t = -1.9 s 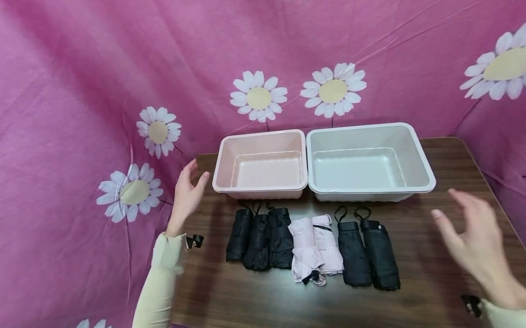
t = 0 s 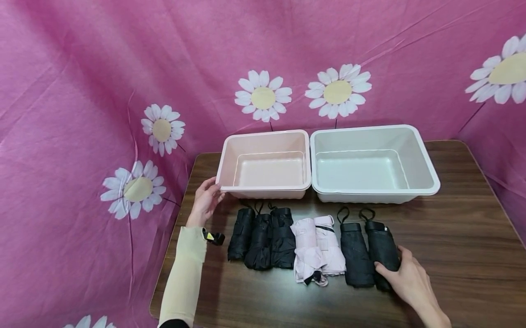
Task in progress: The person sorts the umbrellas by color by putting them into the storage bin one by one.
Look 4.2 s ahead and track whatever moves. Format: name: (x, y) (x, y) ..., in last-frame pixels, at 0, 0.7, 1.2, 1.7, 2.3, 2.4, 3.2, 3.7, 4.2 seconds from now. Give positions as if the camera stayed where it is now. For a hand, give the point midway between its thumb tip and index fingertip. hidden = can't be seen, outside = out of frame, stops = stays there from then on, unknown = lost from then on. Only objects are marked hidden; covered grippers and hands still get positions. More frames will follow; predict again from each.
black folded umbrella: (384, 255) (394, 246) (403, 236) (410, 215) (402, 191) (400, 185) (374, 158) (351, 150) (330, 146)
right hand: (397, 256) (409, 252) (419, 242) (426, 221) (416, 196) (413, 192) (387, 164) (362, 155) (341, 151)

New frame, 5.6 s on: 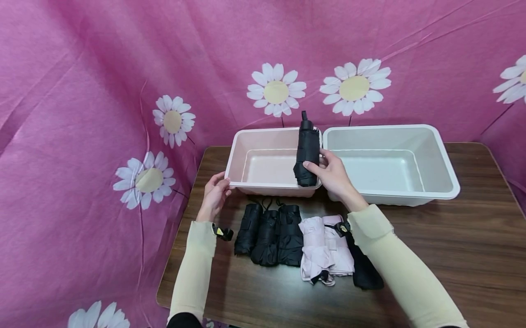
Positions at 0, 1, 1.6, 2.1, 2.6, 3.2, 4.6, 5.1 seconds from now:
black folded umbrella: (307, 155) (307, 156) (302, 168) stops
black folded umbrella: (364, 267) (364, 267) (364, 267) (364, 267) (364, 267) (368, 254) stops
right hand: (316, 155) (320, 155) (334, 152) (381, 152) (393, 209) (373, 248) (374, 255) (374, 255)

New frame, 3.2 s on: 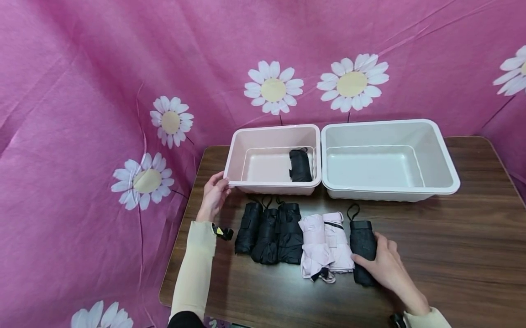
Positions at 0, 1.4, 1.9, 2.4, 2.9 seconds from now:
right hand: (373, 246) (374, 253) (374, 253) (378, 255) (383, 250)

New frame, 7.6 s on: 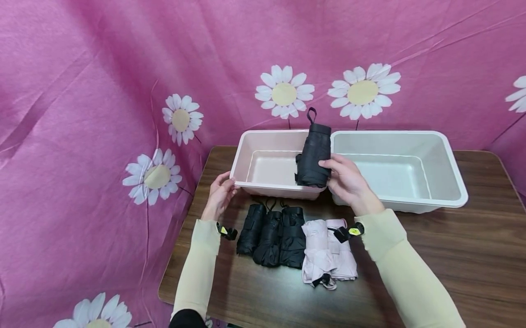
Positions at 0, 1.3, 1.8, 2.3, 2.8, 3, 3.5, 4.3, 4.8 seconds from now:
black folded umbrella: (315, 157) (296, 159) (293, 158) (279, 170) stops
right hand: (324, 157) (307, 159) (305, 157) (314, 153) (338, 146) (346, 149) (359, 177) (349, 244) (351, 248)

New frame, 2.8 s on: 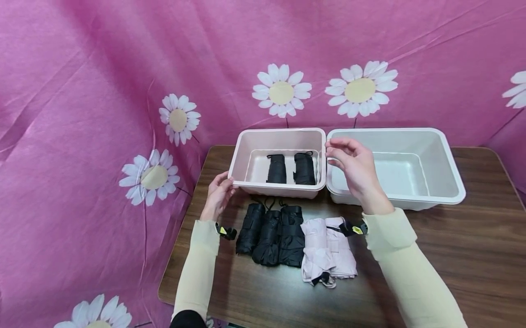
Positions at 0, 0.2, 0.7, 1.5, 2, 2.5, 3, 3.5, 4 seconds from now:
pale pink folded umbrella: (341, 248) (341, 248) (341, 248) (340, 247) (339, 247) (342, 248) (345, 249) (348, 250) (357, 245)
right hand: (335, 144) (343, 147) (356, 175) (348, 243) (349, 247) (350, 250) (353, 255) (356, 255) (365, 250)

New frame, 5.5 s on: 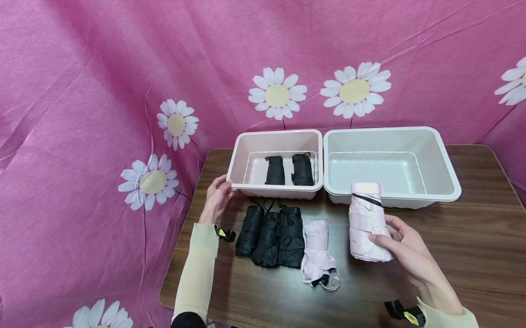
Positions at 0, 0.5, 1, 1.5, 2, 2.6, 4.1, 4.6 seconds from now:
pale pink folded umbrella: (369, 223) (378, 204) (380, 193) (382, 179) (381, 165) (372, 162) (341, 174) (341, 174)
right hand: (380, 228) (390, 212) (392, 201) (393, 188) (391, 174) (383, 168) (371, 167) (353, 197)

